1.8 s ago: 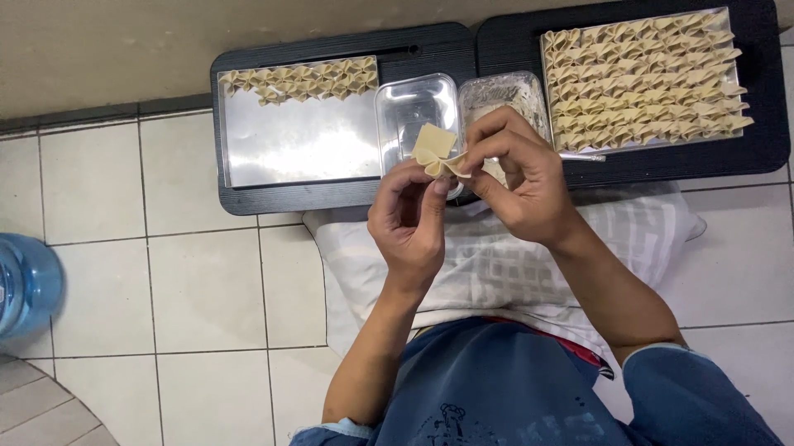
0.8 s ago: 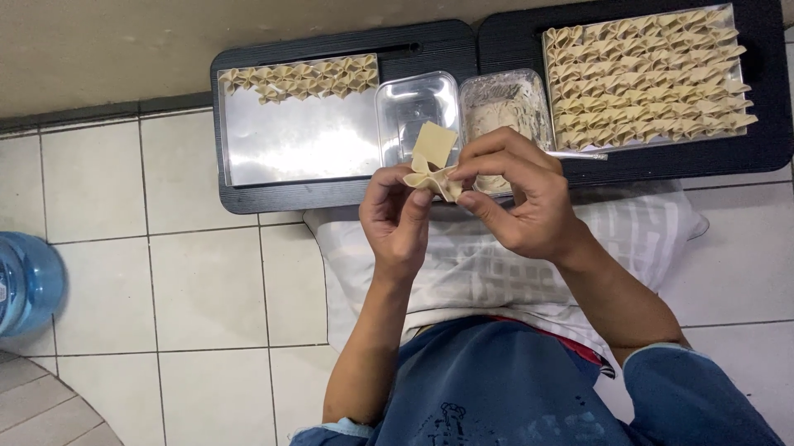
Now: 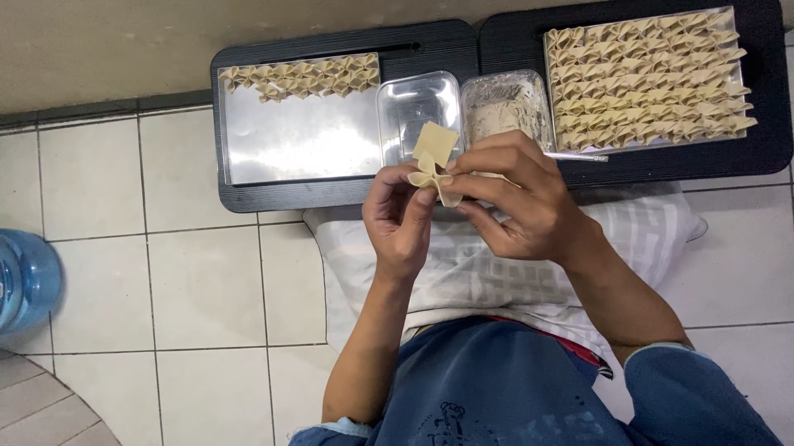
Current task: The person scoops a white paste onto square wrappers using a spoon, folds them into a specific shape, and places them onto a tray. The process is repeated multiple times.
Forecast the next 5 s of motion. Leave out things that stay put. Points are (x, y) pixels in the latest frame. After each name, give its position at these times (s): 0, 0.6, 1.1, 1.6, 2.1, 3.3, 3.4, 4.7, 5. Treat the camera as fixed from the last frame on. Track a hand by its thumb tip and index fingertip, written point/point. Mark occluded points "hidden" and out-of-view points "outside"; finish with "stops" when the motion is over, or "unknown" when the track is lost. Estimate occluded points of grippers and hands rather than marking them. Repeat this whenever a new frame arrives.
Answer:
flower-shaped folded dumpling: (433, 180) (433, 183) (439, 185) (440, 183) (432, 176) (416, 182) (415, 182) (426, 195) (431, 197)
left hand: (428, 189)/(423, 185) (434, 195)/(425, 192) (445, 198)/(441, 193) (446, 199)/(443, 191) (427, 186)/(421, 182) (411, 192)/(411, 185) (409, 192)/(410, 183) (422, 200)/(420, 192) (426, 205)/(424, 192)
right hand: (455, 195)/(445, 188) (451, 202)/(447, 186) (451, 185)/(457, 174) (449, 182)/(458, 169) (444, 184)/(458, 179) (432, 201)/(429, 193) (433, 200)/(427, 193) (437, 194)/(439, 184) (439, 194)/(441, 186)

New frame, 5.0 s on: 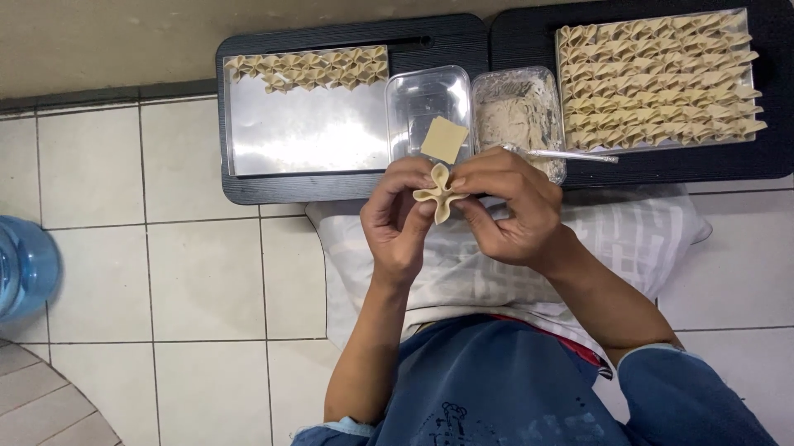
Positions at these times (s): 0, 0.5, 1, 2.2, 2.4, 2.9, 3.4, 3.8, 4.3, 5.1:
flower-shaped folded dumpling: (440, 193) (445, 198) (447, 199) (448, 199) (453, 201) (450, 203) (422, 195) (381, 186) (279, 114) (260, 90)
left hand: (435, 201)/(433, 188) (450, 207)/(442, 194) (449, 206)/(443, 198) (452, 202)/(446, 197) (456, 204)/(452, 199) (454, 205)/(449, 199) (417, 193)/(421, 189) (380, 181)/(379, 165) (337, 184)/(343, 175) (334, 188)/(341, 181)
right hand: (449, 190)/(452, 182) (452, 190)/(461, 188) (456, 192)/(463, 188) (462, 197)/(471, 185) (464, 193)/(472, 186) (458, 199)/(468, 193) (453, 182)/(437, 146) (399, 168)/(392, 162) (291, 101)/(295, 101) (270, 76)/(272, 75)

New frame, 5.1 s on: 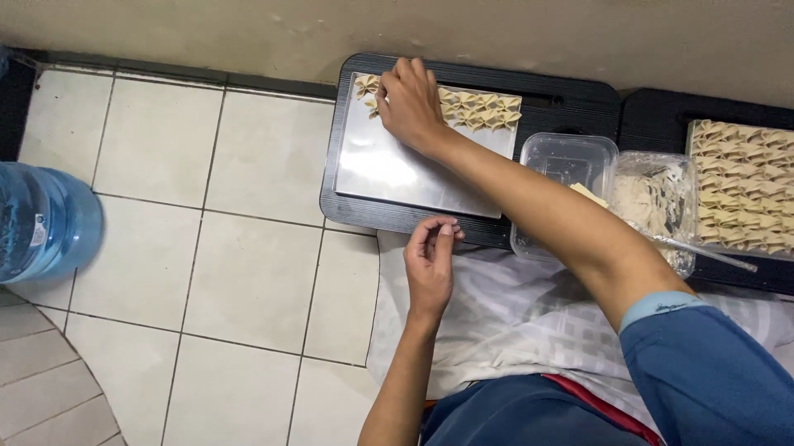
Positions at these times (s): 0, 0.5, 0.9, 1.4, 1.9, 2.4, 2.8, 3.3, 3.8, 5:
square yellow wrapper: (588, 195) (588, 195) (588, 195) (588, 195) (588, 195) (560, 206) (565, 209) (565, 215) (594, 219) (575, 234)
metal spoon: (695, 250) (695, 250) (695, 250) (695, 250) (695, 250) (695, 250) (695, 250) (695, 250) (695, 250) (643, 233)
left hand: (449, 230)/(457, 224) (454, 231)/(460, 225) (455, 233)/(462, 228) (458, 233)/(465, 225) (512, 239)/(515, 236) (523, 242)/(528, 237) (534, 244)/(533, 237) (534, 245)/(537, 238) (536, 242)/(538, 234) (547, 222)/(554, 210)
right hand: (383, 92)/(384, 92) (378, 109)/(384, 98) (380, 109)/(385, 93) (485, 142)/(489, 124) (534, 228)/(539, 190) (541, 222)/(542, 194) (547, 222)/(547, 190) (554, 221)/(544, 185) (579, 224)/(576, 211) (635, 236)/(646, 225)

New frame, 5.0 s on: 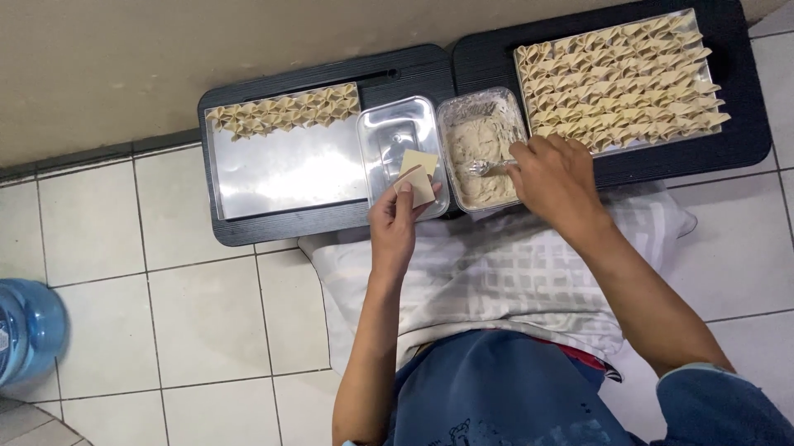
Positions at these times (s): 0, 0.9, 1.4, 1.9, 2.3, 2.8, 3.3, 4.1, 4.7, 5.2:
square yellow wrapper: (416, 187) (423, 147) (422, 150) (428, 175) (473, 211) (487, 212) (487, 207) (487, 207) stops
metal spoon: (499, 166) (509, 151) (499, 135) (494, 139) (512, 139) (499, 137) (486, 138) (514, 178) (510, 131) (533, 153)
left hand: (407, 184)/(418, 172) (418, 148)/(430, 137) (411, 148)/(426, 137) (416, 165)/(438, 171) (460, 203)/(472, 211) (481, 208)/(496, 211) (481, 211)/(497, 208) (480, 210)/(499, 204) (479, 211)/(499, 205) (485, 216)/(495, 209)
right hand: (513, 170)/(519, 157) (535, 147)/(538, 159) (526, 139)/(524, 141) (513, 137)/(521, 144) (538, 133)/(534, 143) (536, 139)/(513, 137) (516, 139)/(501, 138) (546, 174)/(530, 176) (536, 147)/(535, 141) (557, 144)/(560, 142)

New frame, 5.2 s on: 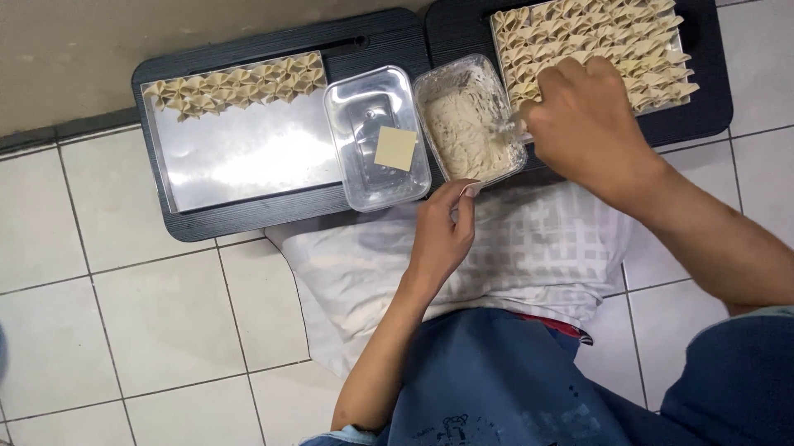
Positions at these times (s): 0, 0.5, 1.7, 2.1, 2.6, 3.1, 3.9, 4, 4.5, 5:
square yellow wrapper: (471, 190) (469, 190) (467, 189) (469, 189) (469, 189) (473, 188) (462, 182) (456, 176) (443, 161) (444, 162)
metal spoon: (514, 125) (508, 123) (507, 136) (495, 114) (489, 121) (492, 113) (519, 92) (526, 95) (522, 136) (513, 143)
left hand: (469, 194)/(479, 186) (467, 196)/(476, 189) (465, 193)/(473, 194) (464, 194)/(474, 194) (465, 193)/(476, 193) (469, 197)/(479, 190) (449, 179)/(458, 174) (442, 175)/(453, 172) (426, 160)/(443, 180) (427, 165)/(442, 187)
right hand: (541, 114)/(544, 113) (532, 109)/(539, 107) (537, 103)/(540, 110) (518, 75)/(520, 80) (507, 81)/(518, 85) (528, 92)/(538, 107) (567, 86)/(555, 75) (572, 97)/(561, 86) (566, 137)/(554, 124) (553, 142)/(541, 130)

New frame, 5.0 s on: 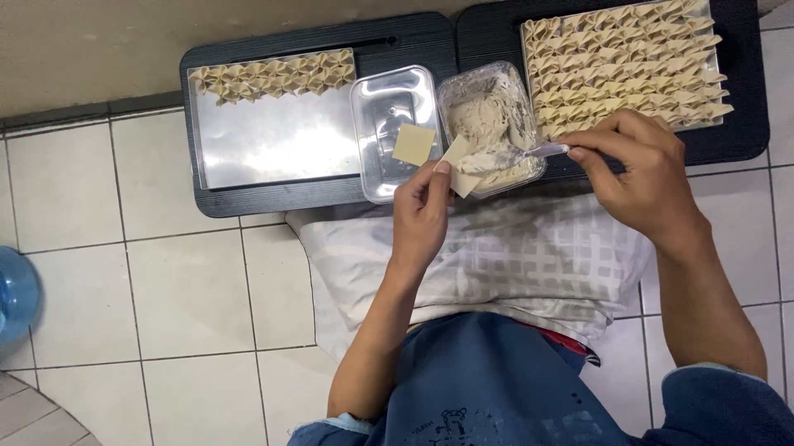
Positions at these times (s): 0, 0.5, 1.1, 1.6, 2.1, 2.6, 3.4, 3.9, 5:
left hand: (444, 168)/(458, 190) (452, 175)/(466, 179) (447, 175)/(467, 181) (443, 173)/(464, 181) (446, 175)/(471, 181) (444, 175)/(464, 189) (446, 180)/(461, 171) (446, 176)/(468, 182) (449, 177)/(462, 168)
right hand: (575, 154)/(563, 141) (591, 161)/(565, 152) (594, 151)/(576, 145) (593, 155)/(565, 145) (570, 165)/(554, 147) (563, 159)/(555, 141) (581, 158)/(576, 156) (577, 153)/(567, 145) (579, 154)/(572, 161)

